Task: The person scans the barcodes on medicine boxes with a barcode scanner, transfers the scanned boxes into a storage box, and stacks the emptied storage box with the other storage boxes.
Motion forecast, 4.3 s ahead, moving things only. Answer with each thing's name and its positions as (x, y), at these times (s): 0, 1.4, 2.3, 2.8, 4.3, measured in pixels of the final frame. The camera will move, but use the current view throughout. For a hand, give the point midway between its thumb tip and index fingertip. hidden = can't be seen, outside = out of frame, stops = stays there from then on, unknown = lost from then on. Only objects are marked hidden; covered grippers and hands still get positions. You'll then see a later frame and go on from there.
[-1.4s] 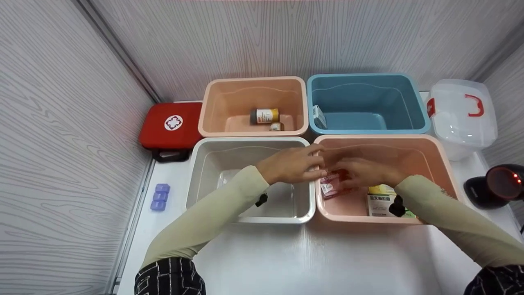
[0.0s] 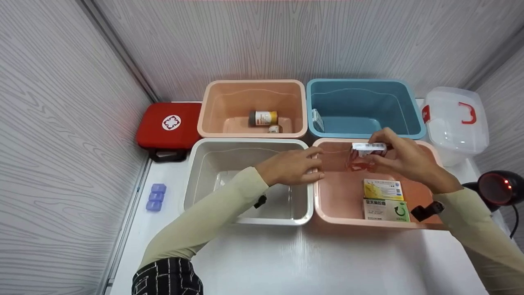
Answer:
red medicine box: (366, 157) hidden (469, 184) (490, 135) (347, 112)

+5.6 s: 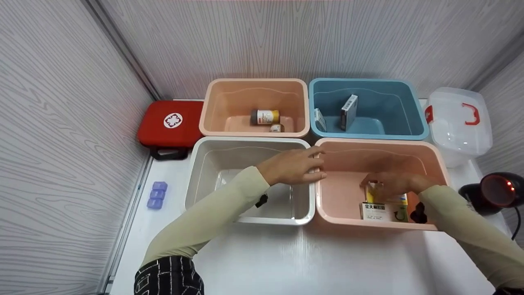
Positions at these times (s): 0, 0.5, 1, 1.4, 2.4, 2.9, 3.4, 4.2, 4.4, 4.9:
yellow and white medicine box: (386, 193) (375, 179) (374, 157) (396, 142) (477, 171) (471, 180) (444, 152) (404, 110) (388, 121) (368, 126)
right hand: (363, 191) (364, 170) (372, 150) (401, 131) (480, 169) (474, 178) unknown

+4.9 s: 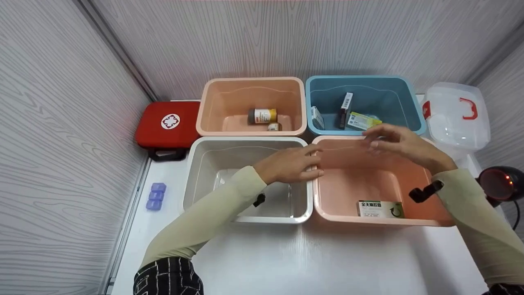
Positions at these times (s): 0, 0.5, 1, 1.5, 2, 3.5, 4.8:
green and white medicine box: (380, 210) (381, 211) (377, 197) (369, 157) (374, 148) (478, 184) (479, 186)
right hand: (362, 138) (357, 199) (357, 188) (366, 152) (379, 140) (479, 180) (479, 181)

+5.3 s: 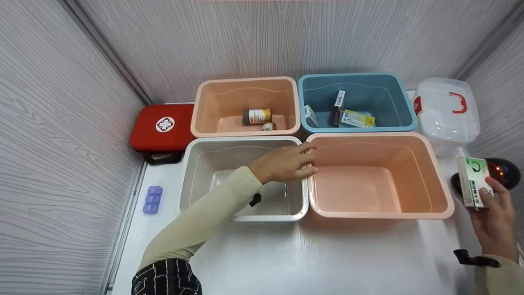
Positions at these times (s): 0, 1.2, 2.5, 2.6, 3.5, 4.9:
green and white medicine box: (477, 183) (436, 105) (344, 115) stops
left hand: (312, 164) (313, 165) (313, 164) (312, 165) (311, 165) (313, 137)
right hand: (479, 179) (438, 100) (357, 96) (354, 100) (395, 155) (440, 174)

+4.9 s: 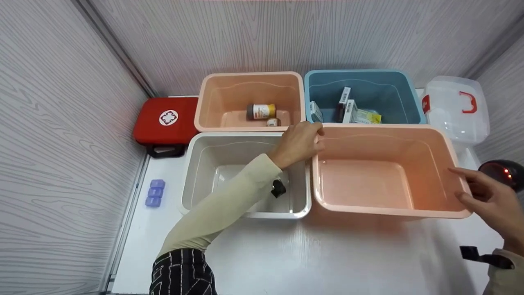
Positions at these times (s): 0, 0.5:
pink plastic storage box: (387, 171) (410, 149)
left hand: (319, 134) (327, 105)
right hand: (447, 175) (486, 152)

